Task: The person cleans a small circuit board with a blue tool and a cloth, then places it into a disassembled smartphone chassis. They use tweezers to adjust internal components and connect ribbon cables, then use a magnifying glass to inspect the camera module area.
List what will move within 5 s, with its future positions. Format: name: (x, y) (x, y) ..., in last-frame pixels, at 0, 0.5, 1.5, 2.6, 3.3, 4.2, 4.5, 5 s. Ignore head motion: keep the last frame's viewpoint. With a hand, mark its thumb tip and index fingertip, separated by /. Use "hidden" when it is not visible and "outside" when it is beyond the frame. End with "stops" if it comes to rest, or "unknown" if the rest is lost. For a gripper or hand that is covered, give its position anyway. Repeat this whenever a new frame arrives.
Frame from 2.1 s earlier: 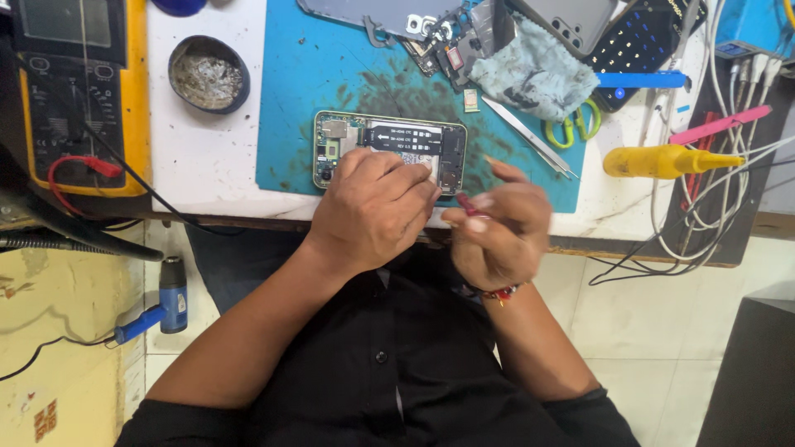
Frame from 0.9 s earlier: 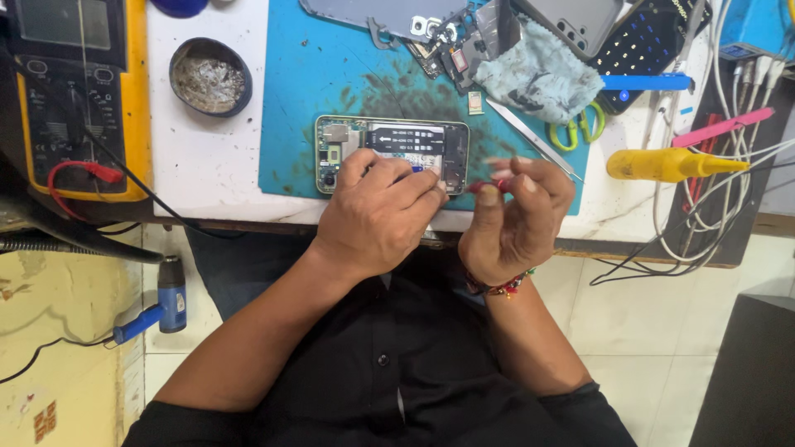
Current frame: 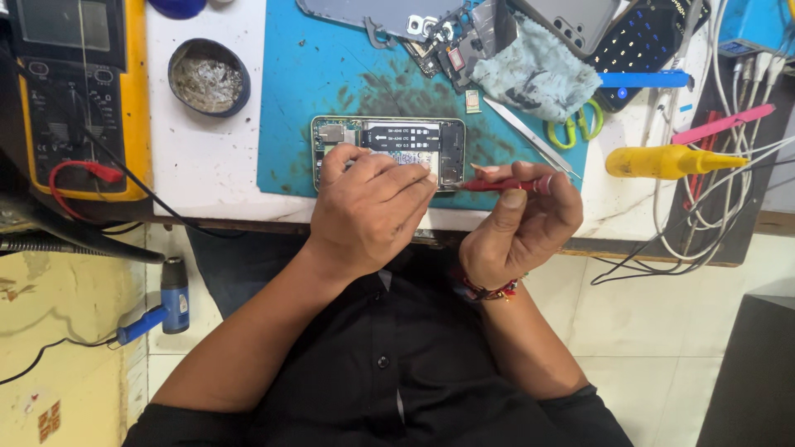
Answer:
red precision screwdriver: (507, 185) (483, 195) (466, 191) (468, 181) (507, 167) (487, 154) (451, 169) (467, 155)
left hand: (430, 193)/(431, 181) (430, 192)/(429, 179) (429, 194)/(427, 178) (414, 158)/(404, 146) (431, 199)/(423, 179) (427, 197)/(408, 196) stops
right hand: (511, 194)/(555, 177) (490, 203)/(510, 188) (456, 190)/(482, 187) (479, 189)/(484, 176) (528, 173)/(567, 146) (496, 160)/(541, 143) (441, 170)/(458, 175) (473, 162)/(494, 145)

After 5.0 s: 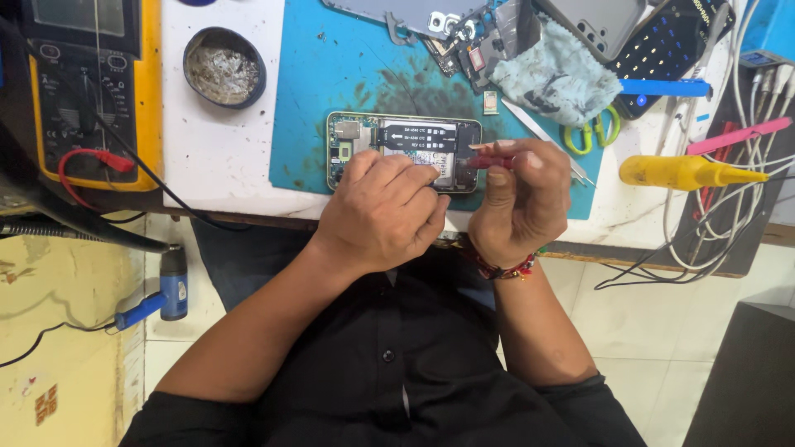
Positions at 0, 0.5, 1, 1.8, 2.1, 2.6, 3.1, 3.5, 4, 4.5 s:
red precision screwdriver: (492, 161) (483, 158) (497, 156) (528, 160) (519, 165) (528, 169) (556, 156) (558, 179) (574, 164) (547, 106)
left hand: (444, 199)/(427, 199) (444, 198)/(432, 193) (432, 189)/(440, 175) (449, 191)/(446, 172) (446, 188)/(429, 185) (446, 194)/(441, 182) (356, 98)/(340, 47) (432, 191)/(423, 153) (438, 202)/(423, 156) (438, 204)/(421, 155)
right hand: (497, 169)/(521, 153) (483, 163)/(500, 145) (512, 159)/(528, 131) (548, 166)/(607, 138) (534, 172)/(582, 148) (551, 172)/(605, 146) (569, 155)/(634, 131) (566, 188)/(618, 171) (565, 163)/(628, 146) (555, 113)/(558, 95)

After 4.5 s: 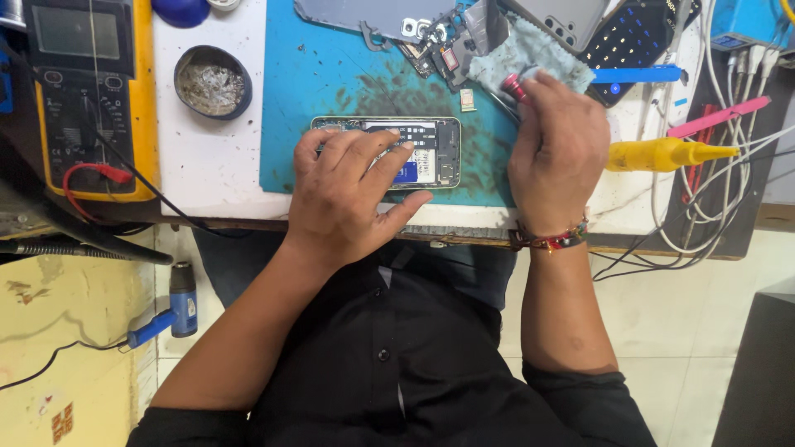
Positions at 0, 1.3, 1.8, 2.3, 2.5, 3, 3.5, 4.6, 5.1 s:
red precision screwdriver: (519, 94) (562, 112) stops
opened smartphone chassis: (385, 154) (389, 172) (392, 171) (396, 166) (399, 164) (397, 168) (399, 170) (383, 154) (381, 154)
metal tweezers: (507, 109) (523, 201) (443, 209) (436, 205) (437, 203) (480, 193) (495, 165) (502, 151) (458, 124)
black speaker module: (447, 153) (447, 153) (447, 153) (447, 153) (447, 153) (437, 142) (455, 131) (499, 84) (499, 84)
left hand: (423, 195)/(403, 149) (420, 206)/(403, 141) (415, 209)/(407, 141) (418, 206)/(412, 137) (420, 200)/(416, 131) (429, 204)/(416, 137) (431, 208)/(404, 129) (434, 209)/(425, 176) (433, 204)/(418, 176)
right hand: (530, 103)/(530, 84) (497, 185)/(517, 171) (426, 180)/(435, 163) (426, 178)/(425, 156) (427, 177)/(426, 155) (462, 169)/(470, 150) (474, 148)/(484, 142) (468, 158)/(470, 143) (438, 152)/(453, 139)

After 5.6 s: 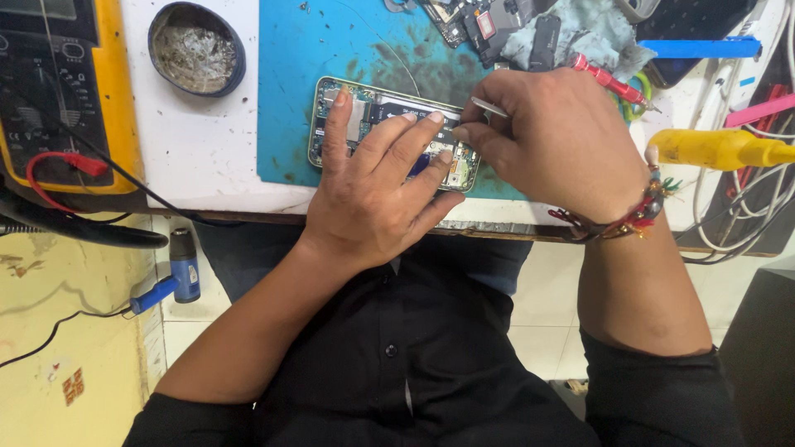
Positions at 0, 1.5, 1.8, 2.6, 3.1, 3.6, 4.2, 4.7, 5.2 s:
opened smartphone chassis: (396, 134) (394, 137) (398, 133) (406, 145) (406, 143) (400, 145) (393, 154) stops
metal tweezers: (491, 108) (495, 128) (497, 123) (620, 211) (568, 197) (528, 177) (518, 178) stops
black and orange ribbon cable: (415, 118) (415, 118) (415, 118) (363, 103) (419, 124) (414, 144) (416, 156) stops
left hand: (453, 196)/(437, 162) (457, 198)/(440, 161) (454, 196)/(441, 161) (434, 173)/(396, 90) (432, 202)/(448, 128) (435, 189)/(432, 127) (431, 186)/(426, 129) stops
right hand: (468, 132)/(483, 114) (461, 149)/(475, 140) (462, 145)/(480, 136) (687, 184)/(634, 172) (540, 173)/(548, 149) (493, 153)/(504, 134) (483, 157)/(495, 140) (481, 160)/(491, 146) (478, 160)/(489, 146)

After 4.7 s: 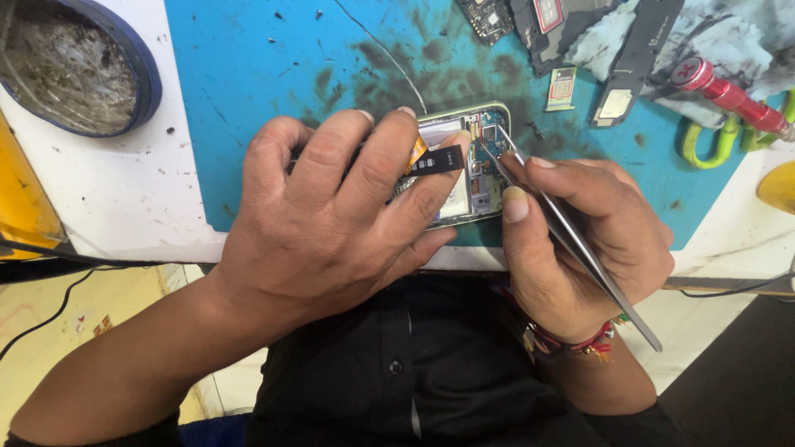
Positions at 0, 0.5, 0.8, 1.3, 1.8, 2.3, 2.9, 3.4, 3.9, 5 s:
opened smartphone chassis: (391, 173) (390, 174) (389, 175) (389, 175) (387, 177) (387, 177) (377, 186) (416, 171) (419, 185) (393, 153)
metal tweezers: (571, 233) (567, 235) (564, 234) (562, 232) (565, 232) (563, 230) (594, 235) (433, 313) (419, 280) outside
black and orange ribbon cable: (426, 158) (425, 158) (424, 157) (423, 159) (425, 159) (426, 157) (363, 149) (373, 151) (342, 183) (294, 131)
left hand: (443, 223)/(442, 147) (444, 226)/(441, 152) (445, 221)/(442, 147) (445, 221)/(442, 147) (443, 222)/(444, 150) (443, 220)/(445, 150) (452, 245)/(416, 131) (420, 237)/(340, 102) (397, 234)/(309, 94) (397, 257)/(378, 262)
right hand: (521, 189)/(540, 172) (516, 188)/(536, 172) (515, 189)/(536, 167) (513, 186)/(535, 163) (515, 188)/(540, 162) (513, 186)/(538, 160) (553, 195)/(584, 164) (360, 286)/(372, 212) (359, 288)/(365, 224) outside

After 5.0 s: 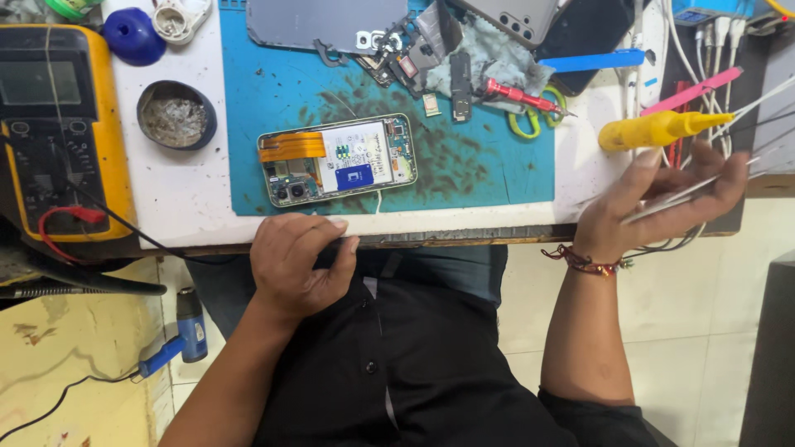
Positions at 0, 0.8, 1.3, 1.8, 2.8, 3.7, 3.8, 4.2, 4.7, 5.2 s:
metal tweezers: (689, 190) (643, 206) (625, 203) (578, 220) (506, 208) (473, 167) (469, 166) (462, 176) stops
white magnifying loupe: (180, 19) (180, 19) (213, 19) (197, 39) (354, 156) (376, 139) (375, 137) (373, 138) stops
left hand: (352, 233)/(337, 224) (221, 79)/(189, 52) (173, 29)/(159, 16) (216, 54)/(194, 29) (368, 179)/(344, 137) (387, 164)/(369, 128) (389, 164)/(366, 131) (389, 164)/(366, 132) (382, 170)/(364, 134) (381, 170)/(363, 135)
right hand: (643, 155)/(721, 154) (628, 173)/(662, 162) (625, 209)/(653, 157) (566, 191)/(570, 162) (477, 188)/(485, 154) (450, 155)/(459, 127) (450, 160)/(464, 125) (433, 162)/(437, 149) (429, 166)/(434, 155) (427, 166)/(433, 156)

